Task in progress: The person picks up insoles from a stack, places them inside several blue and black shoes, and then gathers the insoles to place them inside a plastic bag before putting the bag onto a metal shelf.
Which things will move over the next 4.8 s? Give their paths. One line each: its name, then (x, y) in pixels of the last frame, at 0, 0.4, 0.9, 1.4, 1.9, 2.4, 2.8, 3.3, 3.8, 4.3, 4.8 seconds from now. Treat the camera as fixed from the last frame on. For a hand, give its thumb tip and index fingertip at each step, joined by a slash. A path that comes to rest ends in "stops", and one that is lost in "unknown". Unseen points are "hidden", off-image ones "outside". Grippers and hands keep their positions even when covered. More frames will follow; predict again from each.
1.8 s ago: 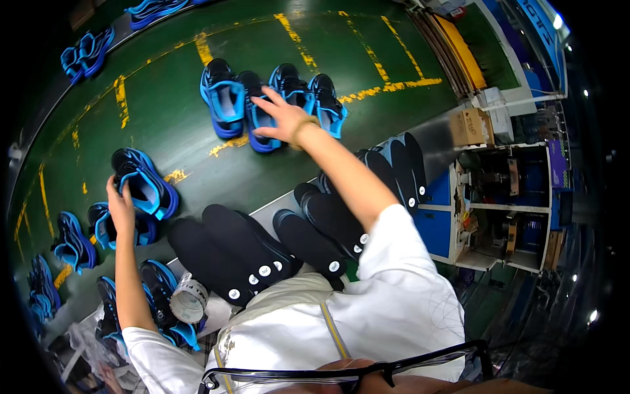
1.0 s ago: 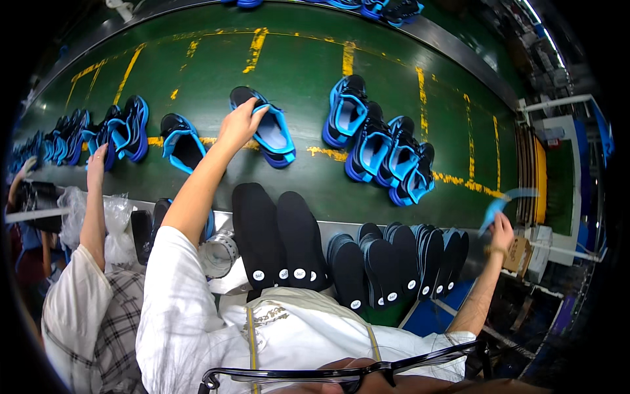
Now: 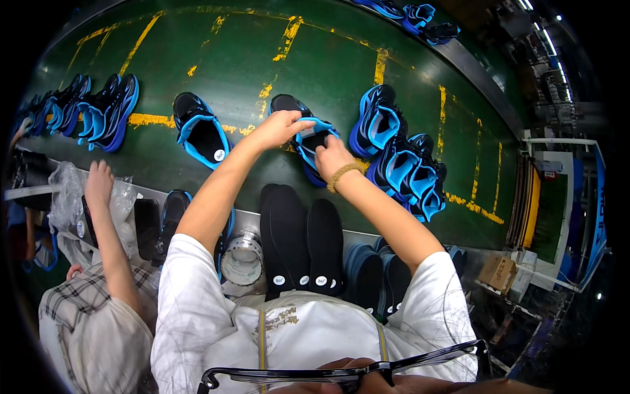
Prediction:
blue and black shoe: (305, 138) (305, 138) (305, 138) (304, 142) (306, 139) (300, 131) (294, 125) stops
blue and black shoe: (375, 120) (375, 120) (375, 120) (375, 120) (375, 120) (375, 120) (375, 120) (369, 119) (369, 141) (366, 150) (356, 151)
black insole with blue underside: (313, 144) (314, 150) (311, 147) (308, 150) (315, 152) (310, 139) (307, 132) stops
left hand: (313, 123)/(293, 131) (307, 115)/(299, 130) (311, 120)/(302, 132) (309, 123)/(298, 126) (306, 139)/(307, 124) (277, 119)/(278, 115) (357, 92)/(348, 95) (391, 100)/(377, 96) (376, 134)/(375, 110) (375, 129)/(367, 115) (366, 128)/(350, 115)
right hand: (316, 159)/(320, 153) (319, 177)/(330, 166) (314, 156)/(316, 157) (323, 174)/(316, 158) (316, 187)/(326, 179) (314, 195)/(320, 177) (382, 186)/(390, 183) (391, 282)/(400, 270) (379, 302)/(393, 287) (403, 295)/(414, 285) (419, 284)/(431, 277)

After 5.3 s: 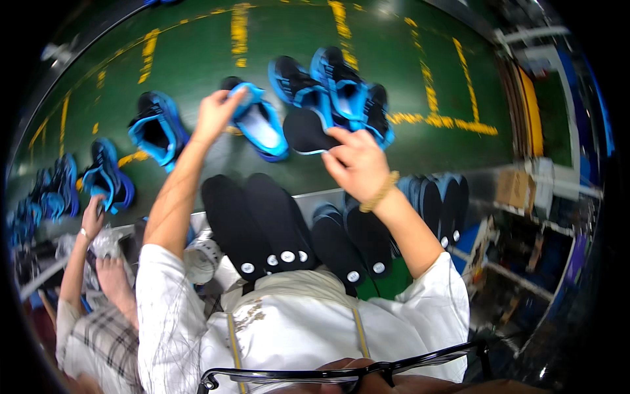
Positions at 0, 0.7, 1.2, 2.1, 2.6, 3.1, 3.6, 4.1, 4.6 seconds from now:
blue and black shoe: (255, 119) (259, 119) (259, 120) (260, 119) (256, 120) (262, 120) (249, 115) (239, 111) (239, 111)
blue and black shoe: (298, 89) (298, 89) (298, 89) (298, 89) (298, 89) (298, 89) (298, 89) (298, 89) (297, 106)
blue and black shoe: (341, 84) (341, 84) (341, 84) (341, 84) (341, 84) (339, 84) (356, 103) stops
blue and black shoe: (375, 116) (375, 116) (375, 116) (375, 116) (375, 116) (375, 116) (406, 118) stops
black insole with blue underside: (309, 132) (269, 122) (271, 123) (269, 130) (267, 133) (270, 127) (256, 116) (251, 115) (246, 114)
black insole with blue underside: hidden hidden hidden hidden hidden hidden hidden (458, 204) (351, 124)
left hand: (242, 92)/(233, 97) (255, 97)/(246, 100) (253, 102)/(245, 113) (259, 107)/(246, 99) (258, 118)/(251, 110) (250, 112)/(243, 107) (235, 87)/(235, 80) (293, 99)/(276, 81) (301, 74)/(289, 77)
right hand: (331, 159)/(336, 158) (282, 141)/(284, 134) (273, 138)/(273, 129) (270, 138)/(275, 135) (283, 160)/(284, 153) (338, 125)/(343, 105) (417, 149)/(421, 135) (453, 224)/(462, 215) (343, 119)/(348, 121)

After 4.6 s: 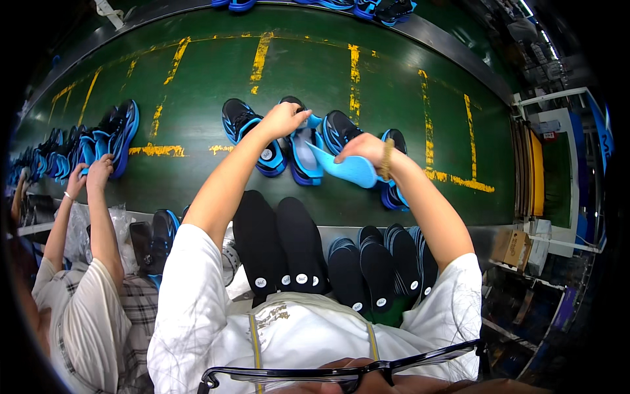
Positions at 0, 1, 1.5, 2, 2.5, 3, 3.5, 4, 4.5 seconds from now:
blue and black shoe: (300, 141) (304, 147) (309, 150) (305, 146) (307, 144) (319, 146) stops
blue and black shoe: (343, 134) (343, 134) (343, 134) (343, 134) (343, 134) (343, 134) (343, 134) (354, 158) (354, 155)
black insole with blue underside: (344, 165) (309, 151) (311, 156) (314, 156) (315, 154) (323, 155) (333, 157) stops
black insole with blue underside: hidden hidden hidden hidden hidden (424, 256) (419, 255) (412, 183) (361, 158)
left hand: (309, 112)/(298, 113) (312, 134)/(297, 136) (308, 139)/(310, 129) (307, 152)/(304, 142) (292, 142)/(293, 137) (338, 156)/(333, 162) (348, 171)/(341, 162) (359, 133)/(343, 141) (365, 137)/(349, 140)
right hand: (336, 159)/(341, 162) (312, 163)/(315, 164) (326, 176)/(321, 170) (320, 187)/(323, 178) (309, 191)/(309, 188) (382, 290)/(389, 281) (413, 278)/(425, 272) (423, 209)/(427, 205) (359, 167)/(360, 165)

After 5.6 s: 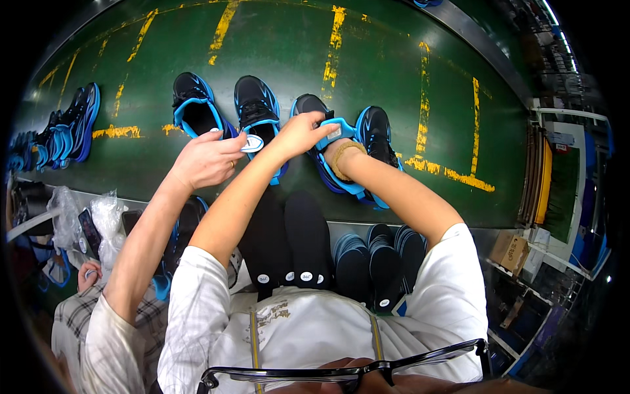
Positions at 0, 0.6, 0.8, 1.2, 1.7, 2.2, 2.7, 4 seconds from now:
blue and black shoe: (327, 144) (321, 143) (325, 149) (278, 126) stops
blue and black shoe: (377, 148) (377, 148) (377, 148) (377, 148) (375, 157) (378, 161) (374, 160) (369, 159)
black insole with blue underside: (329, 151) (331, 159) (337, 172) (285, 139) stops
black insole with blue underside: hidden hidden hidden (451, 261) (442, 257) (411, 207) (388, 176) (368, 165)
left hand: (335, 128)/(321, 130) (322, 141)/(320, 134) (322, 159)/(324, 153) (273, 77)/(270, 83) (377, 175)/(389, 147) (391, 137)/(373, 142) (387, 150)/(375, 144) (386, 146)/(375, 139)
right hand: (325, 159)/(319, 146) (343, 196)/(344, 180) (341, 214)/(341, 201) (369, 218)/(373, 202) (429, 283)/(439, 281) (403, 206)/(402, 205) (377, 198)/(384, 193) (367, 181)/(367, 173)

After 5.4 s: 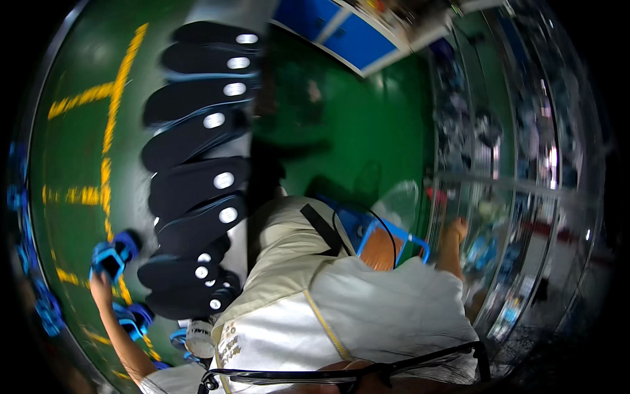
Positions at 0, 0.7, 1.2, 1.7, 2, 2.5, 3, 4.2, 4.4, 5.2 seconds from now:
blue and black shoe: (114, 256) (137, 348) stops
black insole with blue underside: (110, 264) (111, 270) (112, 277) hidden hidden hidden hidden hidden hidden hidden
stack of black insoles: (189, 301) (189, 301) (189, 301) (189, 301) (189, 301) (193, 266) (193, 266) (189, 272) (191, 266) (211, 264)
left hand: (102, 272)/(99, 270) (102, 232)/(93, 222) (178, 358)/(180, 353) (185, 324)/(184, 325) (187, 329)/(175, 333) (197, 279)/(205, 275) (192, 267)/(194, 271) (224, 270)/(201, 291) (214, 261)/(197, 292) (229, 254)/(203, 281)
right hand: (456, 217)/(457, 215) (340, 270)/(341, 269) (404, 137)/(404, 129) (235, 246)/(222, 240) (215, 256)/(190, 250) (193, 257)/(161, 230) (192, 258)/(165, 250) (182, 207)/(179, 196) (186, 176)/(173, 164) (169, 272)/(165, 265)

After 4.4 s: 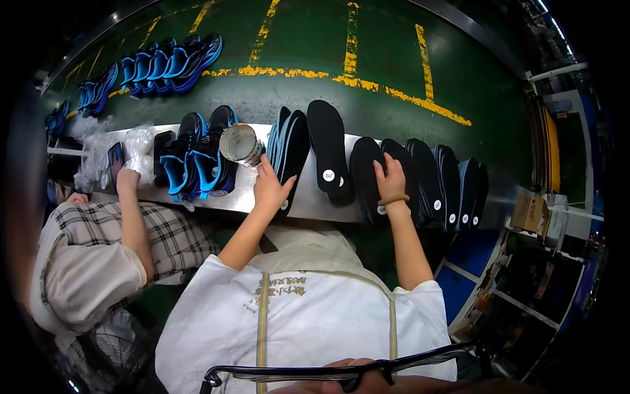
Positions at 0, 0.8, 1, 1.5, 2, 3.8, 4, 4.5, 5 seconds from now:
stack of black insoles: (287, 155) (291, 175) (294, 172) (397, 153) (413, 178) hidden hidden hidden hidden
left hand: (290, 178)/(260, 155) (298, 194)/(278, 166) (301, 194)/(281, 166) (383, 157)/(405, 127) (388, 161)/(387, 134) outside outside outside outside
right hand: (374, 165)/(383, 154) (285, 131)/(285, 125) (297, 129)/(299, 119) (425, 215)/(432, 207) (412, 264)/(417, 260) outside outside outside outside

